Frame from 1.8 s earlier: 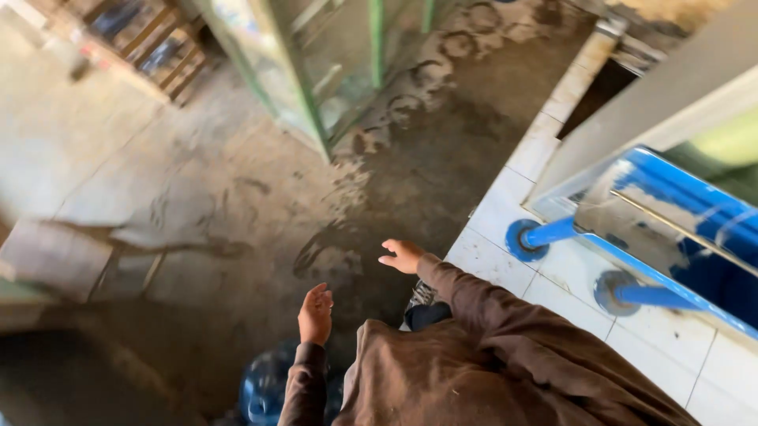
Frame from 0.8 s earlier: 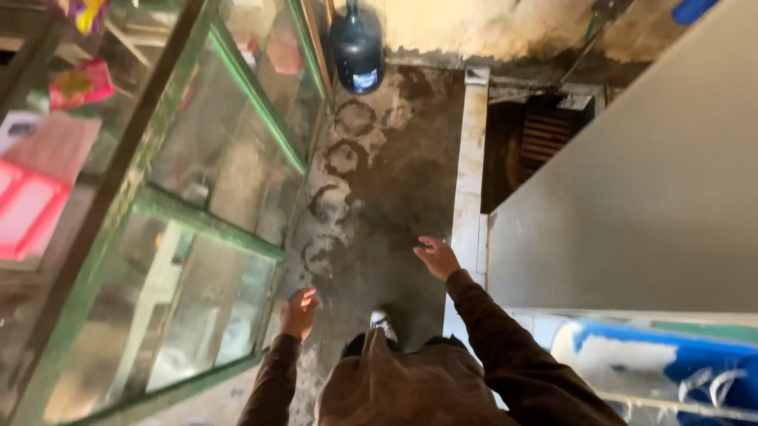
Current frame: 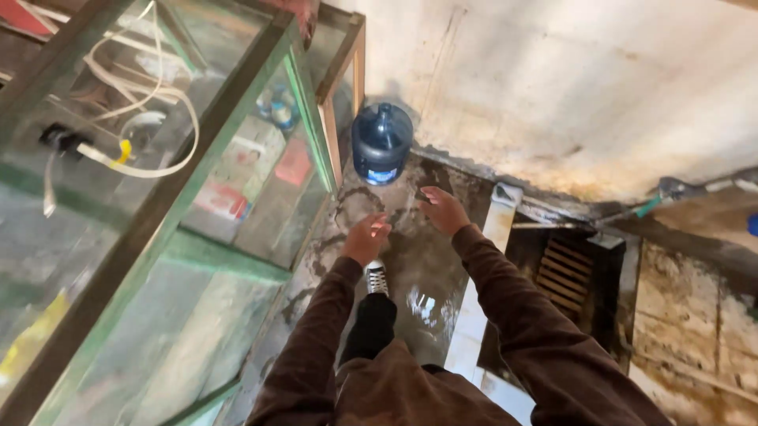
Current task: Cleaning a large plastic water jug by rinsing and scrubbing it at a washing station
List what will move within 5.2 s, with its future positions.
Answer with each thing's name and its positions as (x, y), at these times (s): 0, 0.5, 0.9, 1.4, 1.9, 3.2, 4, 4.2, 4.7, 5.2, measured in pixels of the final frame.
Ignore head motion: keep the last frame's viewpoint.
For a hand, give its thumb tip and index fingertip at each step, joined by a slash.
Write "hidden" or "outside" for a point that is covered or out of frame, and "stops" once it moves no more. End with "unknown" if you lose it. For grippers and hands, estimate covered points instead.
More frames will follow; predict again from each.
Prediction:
large blue plastic water jug: (381, 144) (381, 144) (374, 148) (384, 146) (464, 170) (576, 259) (582, 256) (585, 253) (577, 249) (561, 252)
blue and red tap handle: hidden hidden hidden hidden (597, 194) (659, 183) hidden hidden hidden (658, 185)
left hand: (390, 227)/(386, 214) (383, 127)/(379, 122) (377, 110)/(373, 108) (415, 129)/(406, 120) (517, 163)/(518, 149) (662, 187)/(661, 182) (664, 185)/(658, 184) (664, 185)/(657, 183) (666, 185)/(658, 183) (606, 222)/(610, 216)
right hand: (416, 202)/(421, 188) (385, 125)/(391, 113) (375, 116)/(382, 100) (404, 131)/(413, 116) (506, 162)/(519, 153) (626, 230)/(644, 236) (637, 220)/(653, 229) (638, 219)/(657, 227) (633, 218)/(648, 226) (615, 207)/(631, 211)

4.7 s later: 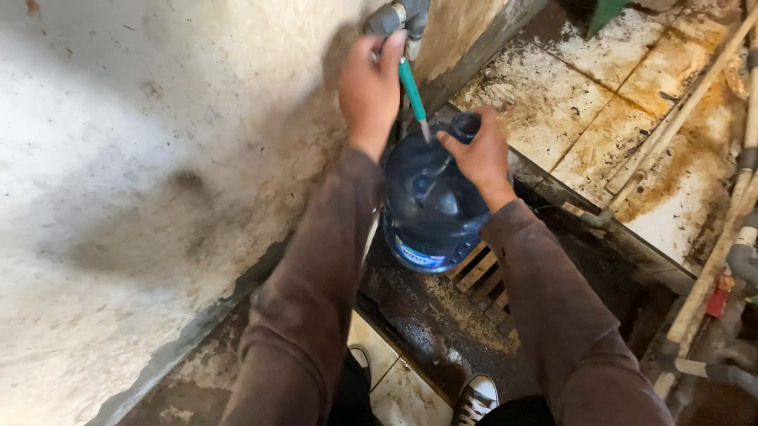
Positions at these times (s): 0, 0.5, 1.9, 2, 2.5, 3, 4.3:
large blue plastic water jug: (434, 199) (424, 206) (441, 194) (439, 194) (422, 185) (428, 186) (464, 187)
left hand: (399, 36)/(387, 49) (419, 168)/(410, 152) (417, 153)/(401, 160) (411, 150)/(400, 161) (384, 151)/(389, 163) (382, 152)/(379, 165) (385, 150)/(376, 157)
right hand: (440, 134)/(470, 117) (397, 141)/(419, 118) (460, 118)/(488, 123) (448, 121)/(478, 118) (384, 187)/(385, 153) (423, 138)/(446, 124) (602, 221)/(590, 230)

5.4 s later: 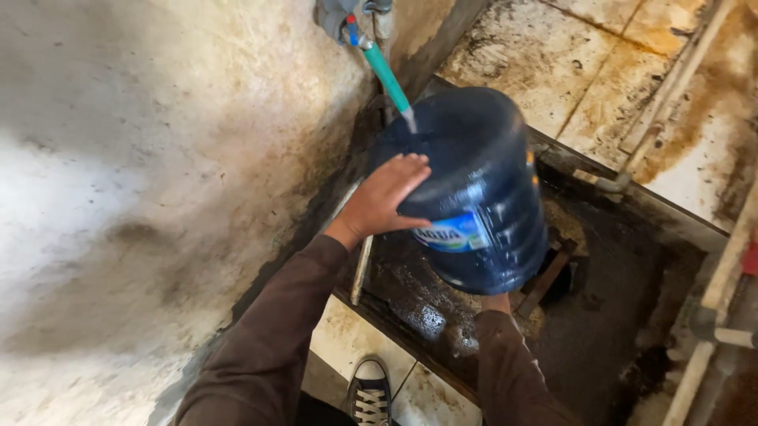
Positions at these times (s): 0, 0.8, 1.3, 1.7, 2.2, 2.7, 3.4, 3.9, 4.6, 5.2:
large blue plastic water jug: (464, 189) (472, 195) (489, 199) (491, 200) (505, 209) (496, 181) (466, 189) (449, 168) (413, 177) (438, 183)
left hand: (434, 226)/(430, 168) (402, 196)/(370, 165) (404, 195)/(378, 160) (399, 218)/(371, 173) (406, 186)/(381, 160) (459, 134)/(441, 92) (365, 172)/(358, 165) (375, 181)/(371, 183) (339, 197)/(364, 211) (391, 138)/(386, 147)
right hand: (578, 255)/(557, 239) (584, 254)/(569, 235) (605, 255)/(595, 232) (626, 236)/(596, 212) (659, 262)/(640, 244) (607, 255)/(582, 230) (606, 182)/(578, 182) (459, 131)/(496, 117) (352, 214)/(342, 176) (428, 148)/(460, 122)

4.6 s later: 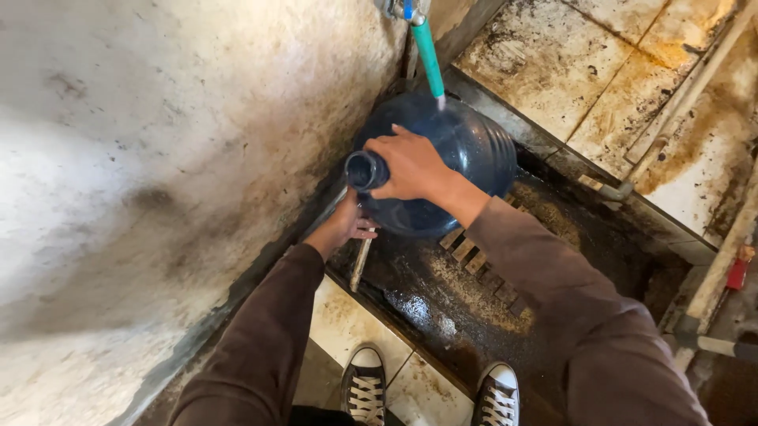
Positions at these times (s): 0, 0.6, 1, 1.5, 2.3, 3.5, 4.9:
large blue plastic water jug: (434, 163) (465, 172) (480, 143) (528, 167) (488, 175) (478, 174) (500, 218)
left hand: (353, 177)/(374, 194) (418, 120)/(406, 130) (407, 121)/(407, 115) (391, 164)/(393, 174) (441, 134)/(421, 115) (378, 170)/(364, 171) (400, 6)/outside
right hand: (372, 195)/(366, 154) (462, 133)/(498, 109) (504, 77)/(562, 71) (675, 197)/(666, 206) (557, 249)/(542, 243) (616, 189)/(600, 200) (523, 181)/(549, 177)

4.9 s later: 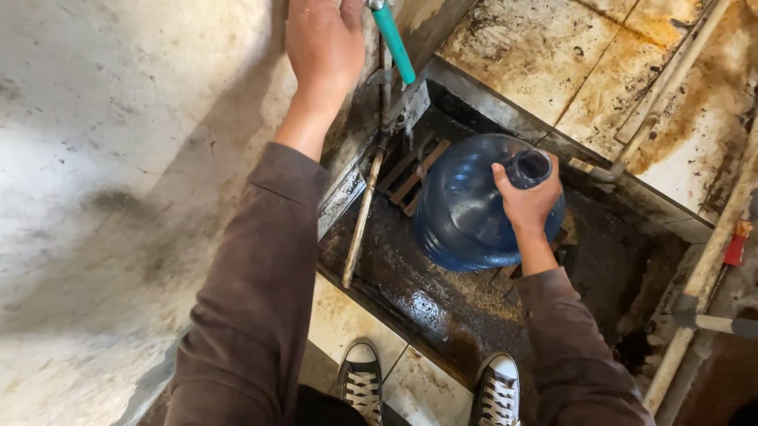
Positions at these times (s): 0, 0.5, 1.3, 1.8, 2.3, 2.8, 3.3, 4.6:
dark green scrubbing sponge: hidden hidden (244, 314) (236, 307) (236, 313) (197, 326) (227, 312) (552, 183)
left hand: outside (352, 50)/(326, 6) (259, 305)/(258, 292) (260, 302)/(255, 293) (248, 299)/(256, 295) (247, 298)/(249, 292) (234, 285)/(242, 286) (541, 170)/(552, 137)
right hand: (499, 163)/(525, 158) (492, 148)/(507, 133) (270, 313)/(281, 293) (267, 286)/(243, 289) (268, 292)/(239, 292) (234, 296)/(204, 299) (257, 306)/(229, 292) (528, 191)/(545, 160)

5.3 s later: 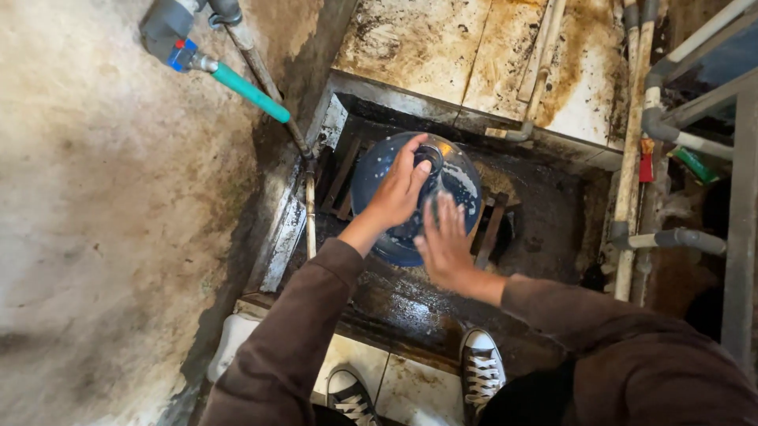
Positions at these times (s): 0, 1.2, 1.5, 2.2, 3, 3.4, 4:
large blue plastic water jug: (415, 199) (415, 198) (408, 200) (405, 199) (397, 198) (391, 205) (390, 202)
dark green scrubbing sponge: (436, 204) (473, 197) (431, 206) (446, 153) hidden hidden hidden
left hand: (426, 166)/(424, 137) (446, 173)/(427, 145) (437, 170)/(410, 137) (442, 163)/(409, 146) (437, 166)/(395, 145) (420, 183)/(401, 156) (416, 180)/(391, 156)
right hand: (417, 236)/(427, 198) (466, 204)/(469, 181) (431, 211)/(432, 181) (439, 153)/(443, 143) (441, 164)/(441, 145) (450, 187)/(447, 164) (406, 171)/(394, 159)

